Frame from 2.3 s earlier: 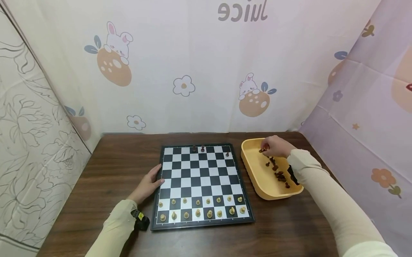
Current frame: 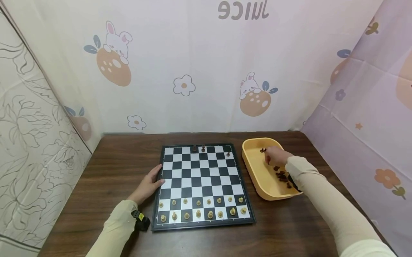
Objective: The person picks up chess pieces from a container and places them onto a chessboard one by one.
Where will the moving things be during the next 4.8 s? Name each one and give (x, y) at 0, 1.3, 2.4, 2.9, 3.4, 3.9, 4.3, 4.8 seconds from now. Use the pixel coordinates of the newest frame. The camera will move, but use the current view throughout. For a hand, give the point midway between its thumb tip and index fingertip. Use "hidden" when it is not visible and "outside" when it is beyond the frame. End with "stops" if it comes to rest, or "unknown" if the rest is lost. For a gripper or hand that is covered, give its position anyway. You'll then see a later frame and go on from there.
dark brown chess pawn: (267, 163) (262, 151) (239, 146) (225, 150) (220, 151) (218, 154) stops
right hand: (276, 163) (270, 151) (247, 146) (233, 149) (228, 152) (226, 154) stops

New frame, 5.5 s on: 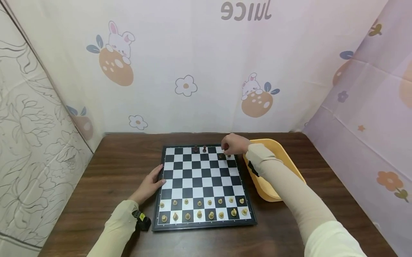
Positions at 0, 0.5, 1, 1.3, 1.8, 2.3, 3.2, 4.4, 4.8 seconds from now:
dark brown chess knight: hidden hidden (278, 169) (278, 169) (278, 169) (278, 169) (277, 168) (275, 161) (270, 156)
right hand: (230, 153) (253, 144) (269, 147) (275, 151) (282, 160) (283, 166) (287, 169) (283, 163) (278, 158)

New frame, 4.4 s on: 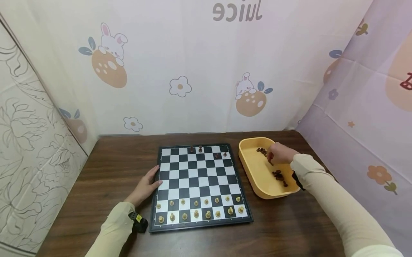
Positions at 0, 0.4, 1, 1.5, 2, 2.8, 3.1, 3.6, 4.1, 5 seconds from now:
dark brown chess knight: (269, 159) (265, 154) (256, 149) (247, 145) (237, 143) (225, 143) (221, 143) (216, 145) (216, 148) (215, 149)
right hand: (277, 161) (272, 155) (262, 149) (256, 146) (243, 143) (232, 143) (229, 144) (223, 146) stops

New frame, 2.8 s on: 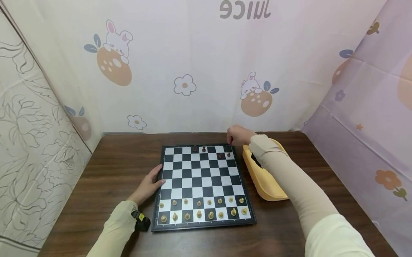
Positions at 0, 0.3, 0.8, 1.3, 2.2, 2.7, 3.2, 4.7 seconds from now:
dark brown chess knight: (230, 143) (226, 143) (220, 145) (220, 148) stops
right hand: (237, 144) (233, 144) (227, 146) (226, 148) (228, 148) (235, 143) (247, 140) (275, 148)

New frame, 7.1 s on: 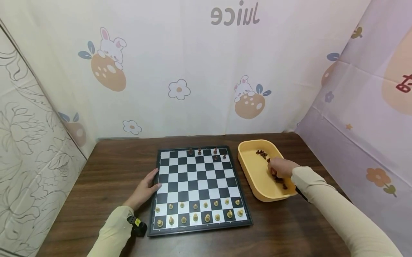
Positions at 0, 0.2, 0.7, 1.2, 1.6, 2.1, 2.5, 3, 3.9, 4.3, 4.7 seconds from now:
dark brown chess knight: (274, 174) (274, 175) (274, 172) (270, 163) (262, 158) (251, 152) (241, 149) (231, 146) (213, 145) (205, 144) (199, 145)
right hand: (282, 174) (282, 174) (282, 171) (278, 165) (270, 159) (259, 153) (249, 149) (238, 147) (220, 145) (212, 144) (208, 145)

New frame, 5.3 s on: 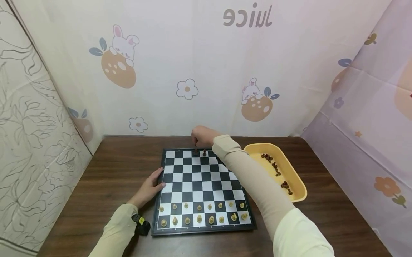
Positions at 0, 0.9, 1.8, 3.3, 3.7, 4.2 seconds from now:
dark brown chess knight: (196, 146) (186, 146) (179, 151) stops
right hand: (203, 145) (194, 146) (186, 151) (190, 148) (197, 144) (212, 140)

